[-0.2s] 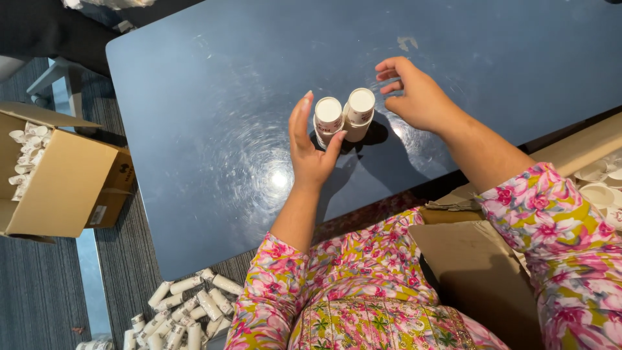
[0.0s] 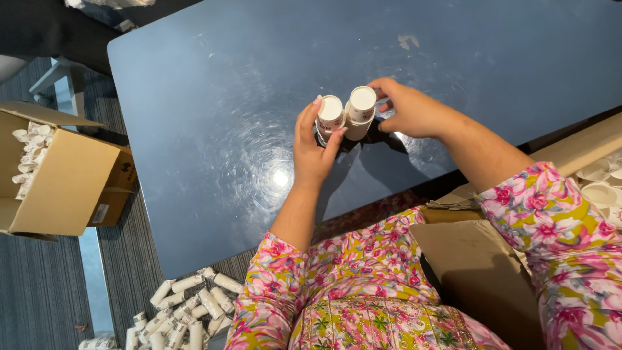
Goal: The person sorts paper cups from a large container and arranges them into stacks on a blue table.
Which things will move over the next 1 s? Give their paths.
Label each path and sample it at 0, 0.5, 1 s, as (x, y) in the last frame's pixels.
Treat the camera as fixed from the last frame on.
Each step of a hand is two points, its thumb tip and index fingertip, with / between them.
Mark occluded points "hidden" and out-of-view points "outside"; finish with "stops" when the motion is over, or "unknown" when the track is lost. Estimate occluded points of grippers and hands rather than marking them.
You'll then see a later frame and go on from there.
left hand: (342, 131)/(318, 102) (346, 142)/(308, 93) (345, 139)/(314, 99)
right hand: (383, 123)/(368, 86) (364, 142)/(359, 105) (360, 136)/(353, 101)

